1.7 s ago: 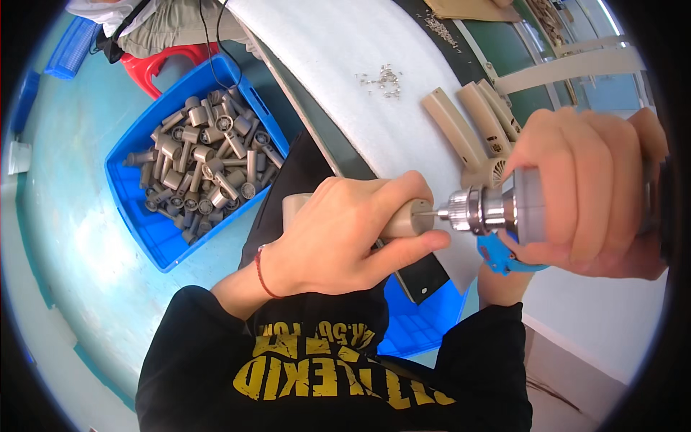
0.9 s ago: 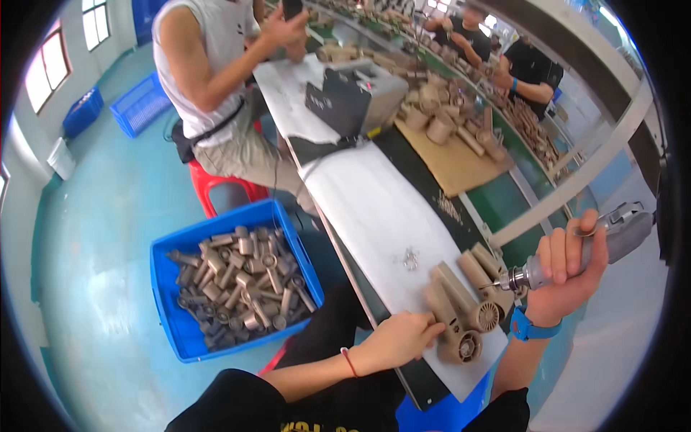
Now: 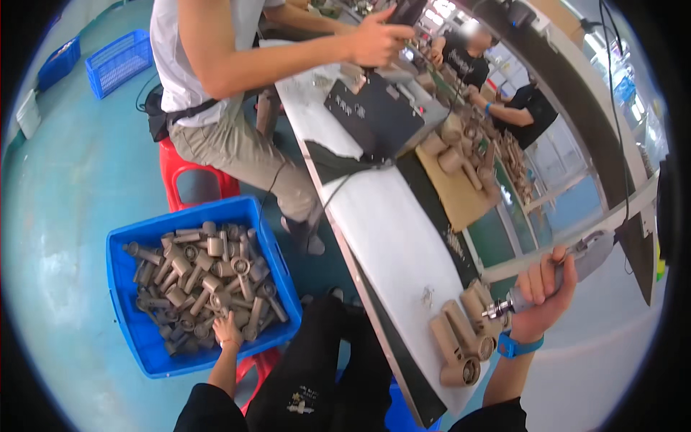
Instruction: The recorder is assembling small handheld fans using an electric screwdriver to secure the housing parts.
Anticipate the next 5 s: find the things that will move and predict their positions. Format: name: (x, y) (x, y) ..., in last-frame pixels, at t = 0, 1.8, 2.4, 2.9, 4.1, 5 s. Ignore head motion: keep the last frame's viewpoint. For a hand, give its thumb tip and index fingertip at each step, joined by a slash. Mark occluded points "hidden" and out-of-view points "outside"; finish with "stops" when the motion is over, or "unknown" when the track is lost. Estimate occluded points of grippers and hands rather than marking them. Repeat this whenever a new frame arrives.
grey electric screwdriver: (551, 279) (553, 301) (572, 314) (544, 352) (539, 298) (492, 267)
beige handheld fan: hidden (394, 367) (409, 380) (419, 365) (391, 370) (380, 371)
left hand: (238, 329)/(232, 311) (413, 351)/(396, 348) (429, 370)/(409, 347) (440, 370)/(429, 357) (409, 340)/(404, 347) (360, 287)/(393, 332)
right hand: (571, 254)/(559, 255) (546, 330)/(535, 324) (566, 327)/(549, 322) (601, 323)/(592, 331) (550, 275)/(537, 276) (536, 226)/(533, 234)

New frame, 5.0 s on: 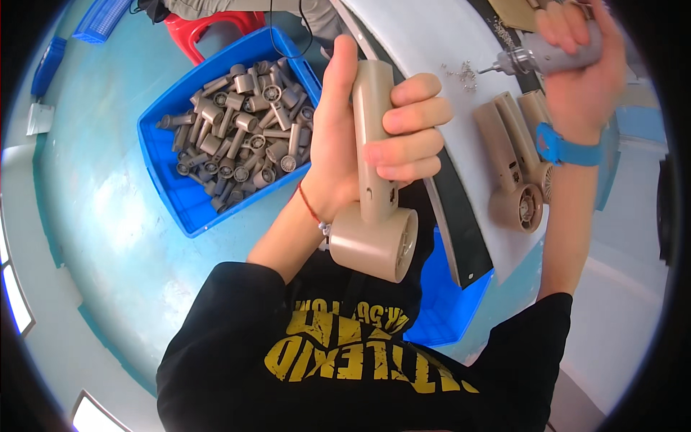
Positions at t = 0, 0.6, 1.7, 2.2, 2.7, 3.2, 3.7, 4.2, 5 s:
grey electric screwdriver: (553, 52) (593, 151) (573, 198) (547, 238) (576, 183) (578, 201) (593, 203) (591, 207) (588, 226)
beige handheld fan: (375, 173) (392, 203) (370, 275) (413, 249) (427, 226) (429, 225) (432, 221) (433, 218) (440, 232)
left hand: (333, 35)/(392, 101) (402, 63)/(434, 132) (400, 257)/(397, 265) (460, 267)/(448, 245) (476, 242)/(462, 225) (483, 239)/(467, 221) (485, 236)/(471, 219) (487, 231)/(472, 217) (491, 251)/(485, 233)

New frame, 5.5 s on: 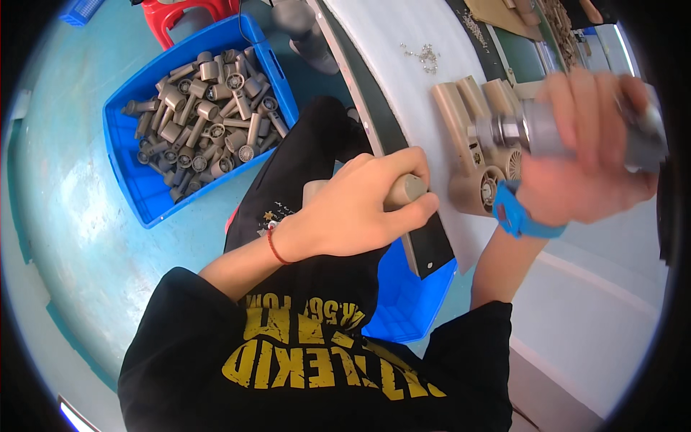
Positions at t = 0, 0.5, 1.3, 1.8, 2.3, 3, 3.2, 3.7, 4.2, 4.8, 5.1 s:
grey electric screwdriver: (567, 127) outside outside (519, 9) (532, 13) outside outside (574, 38) (622, 148) (592, 198) (601, 212)
beige handheld fan: (373, 194) (344, 173) (359, 164) (356, 152) (363, 144) (354, 149) (355, 147) (361, 134) (386, 152) (388, 179) (389, 182)
left hand: (432, 206)/(417, 198) (351, 79)/(375, 132) (408, 119)/(406, 126) (409, 108)/(409, 97) (420, 93)/(411, 72) (407, 111)/(391, 75) (406, 106)/(391, 71) (427, 104)/(424, 88) (442, 154)/(445, 133) (448, 193)/(435, 186) (444, 195)/(433, 189)
right hand: (655, 165)/(633, 125) outside outside (598, 17)/outside (596, 30)/outside outside outside unknown

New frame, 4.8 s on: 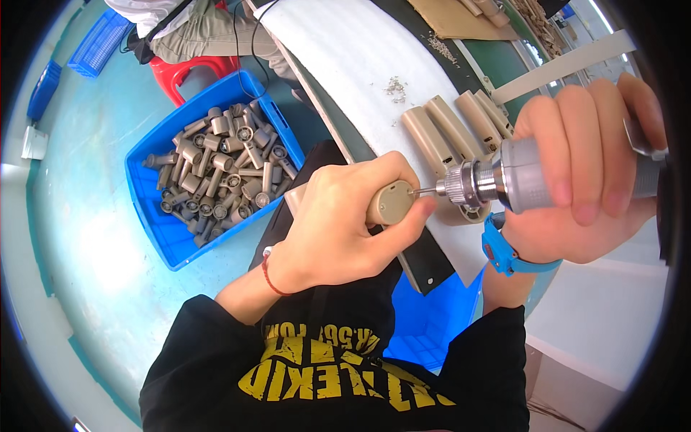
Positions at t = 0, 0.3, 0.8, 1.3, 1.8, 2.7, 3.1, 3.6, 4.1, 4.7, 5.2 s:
grey electric screwdriver: (551, 173) (553, 181) (553, 183) (518, 79) (337, 12) outside stops
beige handheld fan: (435, 153) (435, 153) (435, 153) (435, 153) (435, 153) (435, 153) (449, 170) (513, 299) (391, 305) hidden hidden
beige handheld fan: (362, 203) (363, 205) (369, 210) (352, 202) (313, 216) (412, 212) (399, 194) (485, 317) (381, 302) hidden hidden
beige handheld fan: (456, 132) (456, 132) (456, 132) (456, 132) (456, 132) (456, 132) (461, 150) (506, 327) (401, 310) hidden hidden
beige handheld fan: (479, 122) (479, 122) (479, 122) (479, 122) (479, 122) (479, 122) (520, 154) (545, 316) (418, 315) hidden hidden
beige handheld fan: (494, 113) (494, 113) (494, 113) (494, 113) (494, 113) (504, 122) (494, 153) (527, 336) (402, 326) hidden hidden
left hand: (418, 207)/(404, 203) (415, 210)/(403, 206) (425, 211)/(409, 211) (403, 204)/(381, 212) (345, 175)/(336, 192) (454, 155)/(440, 155) (453, 146)/(445, 154) (505, 318)/(493, 314) (408, 309)/(402, 307) (376, 286)/(369, 278) (390, 305)/(389, 299)

